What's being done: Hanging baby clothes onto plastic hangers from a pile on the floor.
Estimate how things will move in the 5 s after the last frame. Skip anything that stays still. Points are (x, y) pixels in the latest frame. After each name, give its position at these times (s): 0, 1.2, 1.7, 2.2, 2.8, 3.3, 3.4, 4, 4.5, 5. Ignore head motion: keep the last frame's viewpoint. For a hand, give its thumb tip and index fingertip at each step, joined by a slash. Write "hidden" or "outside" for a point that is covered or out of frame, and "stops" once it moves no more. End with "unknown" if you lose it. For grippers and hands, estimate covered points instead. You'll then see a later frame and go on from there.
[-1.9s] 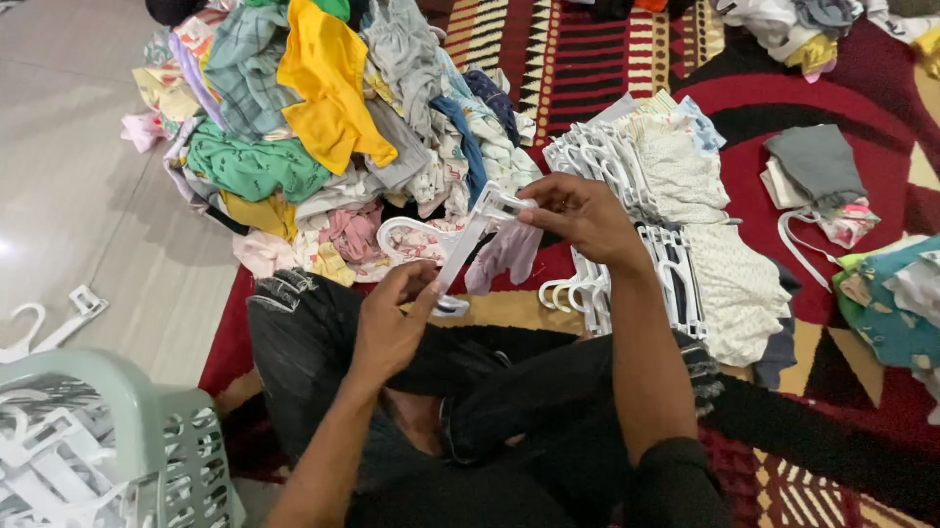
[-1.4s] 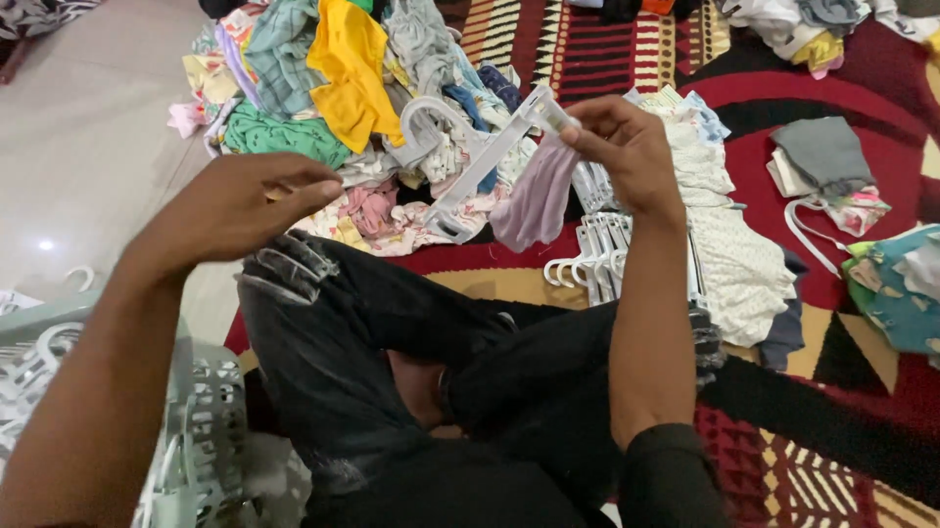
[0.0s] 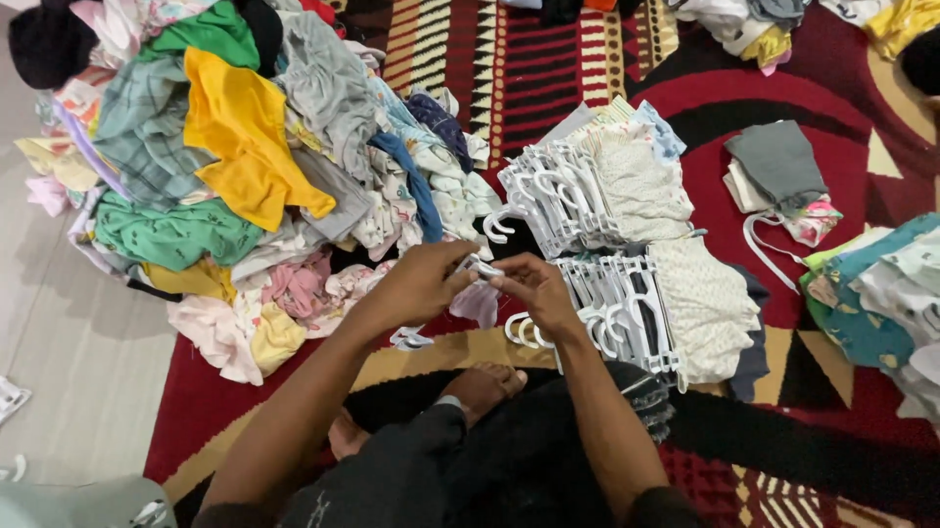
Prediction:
white plastic clip hanger: (458, 286) (456, 290) (452, 292) (454, 287) (456, 289) (456, 290) (455, 291) (467, 276) (462, 275) (426, 269)
light pink baby shorts: (476, 301) (462, 306) (458, 307) (459, 309) (462, 312) (462, 312) (463, 313) (469, 313) (484, 303) (474, 286)
left hand: (469, 272)/(478, 250) (439, 283)/(450, 277) (437, 286)/(444, 284) (438, 284)/(445, 279) (438, 286)/(449, 275) (438, 286)/(446, 271) (439, 285)/(448, 269) (448, 273)/(455, 254) (452, 311)/(439, 278) (449, 297)/(447, 294)
right hand: (493, 285)/(495, 263) (482, 308)/(483, 291) (481, 309)/(481, 294) (480, 305)/(481, 287) (481, 308)/(484, 288) (483, 307)/(487, 288) (484, 305)/(489, 286) (476, 295)/(474, 289) (523, 266)/(501, 263) (496, 283)/(489, 269)

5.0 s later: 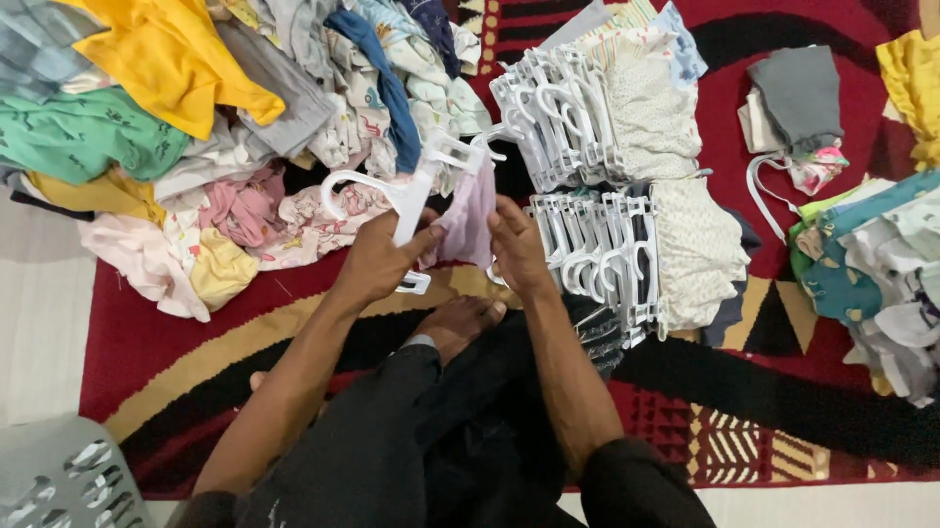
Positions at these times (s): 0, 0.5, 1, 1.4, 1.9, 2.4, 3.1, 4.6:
white plastic clip hanger: (411, 198) (361, 158) (368, 163) (368, 158) (350, 157) (361, 161) (377, 198) (375, 200)
light pink baby shorts: (466, 217) (414, 132) (434, 151) (447, 171) (433, 190) (434, 197) (431, 209) (433, 206)
left hand: (438, 233)/(435, 227) (437, 199)/(421, 186) (443, 201)/(428, 194) (439, 192)/(423, 189) (418, 180)/(399, 168) (405, 172)/(411, 172) (396, 215)/(412, 242) (391, 234)/(389, 290)
right hand: (490, 214)/(483, 194) (447, 251)/(430, 226) (442, 256)/(419, 245) (456, 251)/(458, 223) (438, 286)/(432, 270) (458, 262)/(453, 241) (427, 256)/(433, 257) (429, 250)/(434, 252)

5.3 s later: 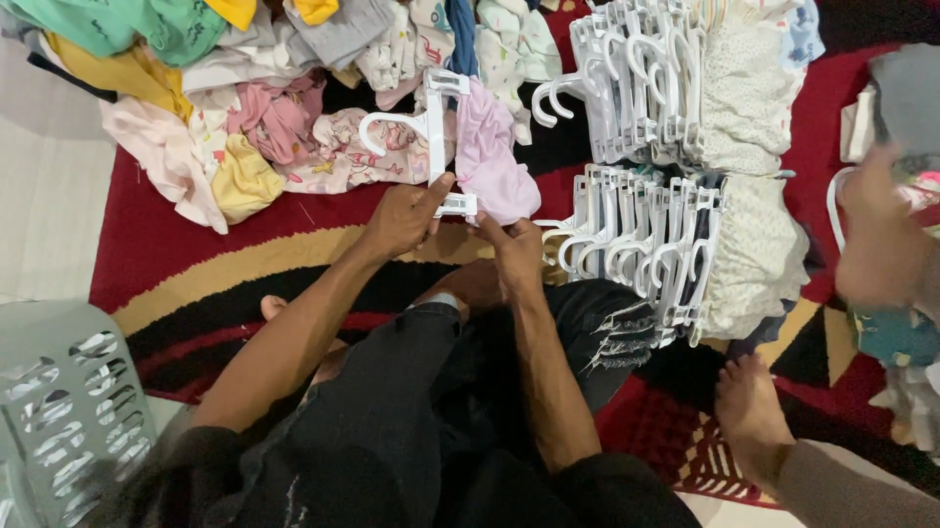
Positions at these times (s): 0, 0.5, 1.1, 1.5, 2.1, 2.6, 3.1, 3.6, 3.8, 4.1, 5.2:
white plastic clip hanger: (435, 135) (437, 138) (438, 146) (430, 159) (426, 160) (411, 164) (403, 171) (410, 177) (410, 176) (407, 177) (455, 190)
light pink baby shorts: (492, 155) (493, 159) (492, 160) (491, 163) (487, 161) (478, 165) (467, 168) (467, 173) (465, 173) (464, 177) (452, 223)
left hand: (448, 179)/(430, 236) (451, 182)/(431, 238) (453, 188)/(437, 243) outside/(540, 482) unknown
right hand: (479, 216)/(483, 216) (477, 225)/(481, 223) (476, 223)/(483, 219) (465, 222)/(480, 217) (466, 223)/(481, 215) (461, 238)/(466, 221) (455, 245)/(456, 222) (452, 247)/(455, 225) (453, 248)/(455, 225) (451, 249)/(455, 230) (486, 214)/(490, 194)

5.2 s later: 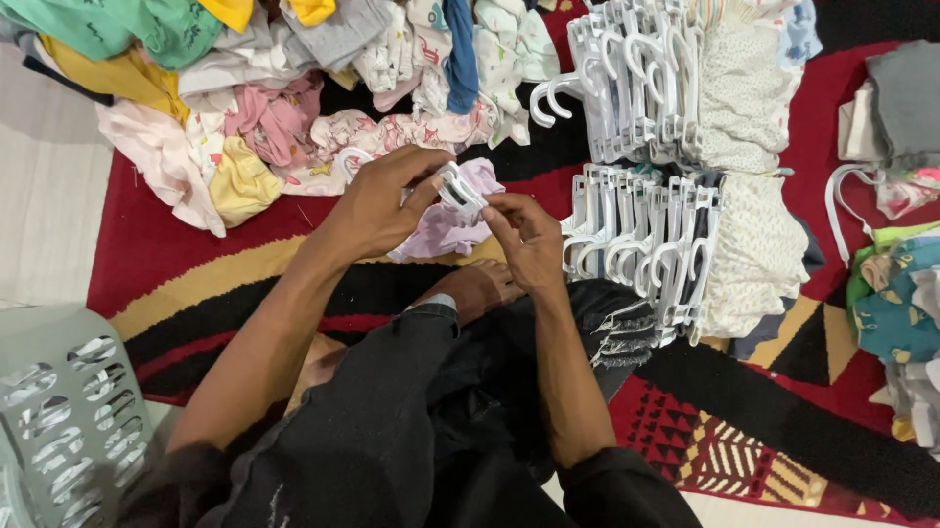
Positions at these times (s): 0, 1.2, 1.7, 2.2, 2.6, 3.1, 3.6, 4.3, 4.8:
white plastic clip hanger: (452, 191) (448, 203) (445, 203) (446, 98) (427, 91) (423, 106) (428, 93) (453, 88) (443, 81)
light pink baby shorts: (449, 223) (454, 221) (469, 223) (497, 141) (469, 107) (476, 109) (489, 90) (493, 86) (481, 90)
left hand: (435, 183)/(456, 158) (440, 193)/(451, 173) (446, 176)/(453, 163) (419, 158)/(421, 158) (430, 170)/(420, 176) (450, 211)/(428, 215) (446, 198)/(420, 213) (466, 193)/(425, 212) (460, 191)/(420, 215)
right hand: (483, 214)/(487, 194) (504, 197)/(507, 185) (526, 191)/(535, 178) (524, 190)/(529, 175) (464, 221)/(455, 208) (479, 215)/(488, 203) (472, 219)/(484, 201) (484, 219)/(478, 206) (474, 227)/(480, 219)

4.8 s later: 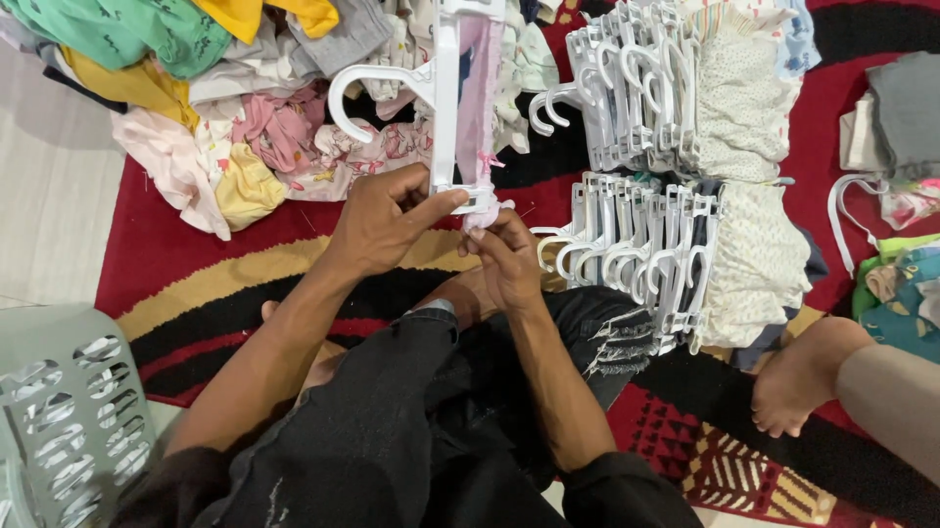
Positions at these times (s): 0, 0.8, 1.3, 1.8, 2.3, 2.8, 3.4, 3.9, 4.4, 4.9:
white plastic clip hanger: (442, 88) (561, 178) (550, 277) (549, 278) (549, 282) (554, 283) (547, 286) stops
light pink baby shorts: (480, 97) (561, 157) (550, 221) (553, 220) (556, 226) (560, 227) (557, 228) stops
left hand: (458, 196)/(420, 219) (474, 230)/(449, 222) (473, 241)/(466, 239) (463, 222)/(463, 183) (468, 223)/(461, 198) (475, 232)/(468, 252) (478, 231)/(451, 263) (476, 224)/(447, 259) (473, 226)/(442, 258) (475, 232)/(444, 259)
right hand: (474, 232)/(481, 224) (503, 222)/(500, 196) (508, 202)/(515, 193) (510, 213)/(523, 197) (509, 211)/(520, 198) (510, 215)/(522, 200) (509, 207)/(510, 196) (509, 214)/(505, 203) (493, 220)/(502, 207) (494, 217)/(502, 201)

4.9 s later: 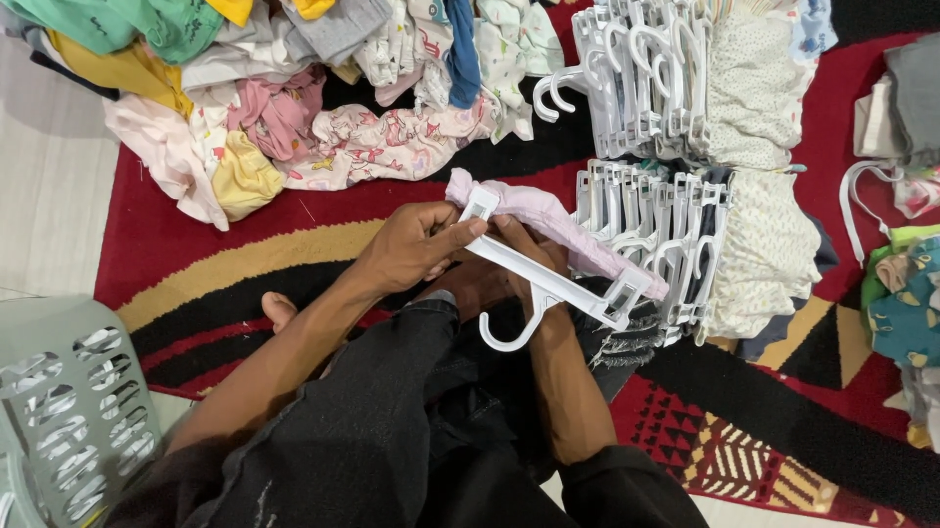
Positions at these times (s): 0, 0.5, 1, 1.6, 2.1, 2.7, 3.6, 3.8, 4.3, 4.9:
white plastic clip hanger: (543, 280) (536, 206) (547, 238) (545, 220) (526, 156) (810, 73) outside (784, 61) (723, 72) (727, 72)
light pink baby shorts: (554, 221) (536, 175) (532, 184) (533, 178) (507, 141) (652, 117) outside (799, 57) stops
left hand: (477, 225)/(445, 252) (448, 187)/(440, 235) (461, 208)/(445, 248) (456, 205)/(444, 244) (448, 191)/(447, 235) (447, 221)/(446, 244) (430, 221)/(438, 244) stops
right hand: (496, 208)/(504, 193) (501, 208)/(506, 212) (522, 199)/(536, 183) (526, 193)/(530, 185) (473, 216)/(479, 189) (784, 197)/(772, 159) outside (793, 116)/(805, 94) (728, 128)/(744, 113) (737, 122)/(743, 116)

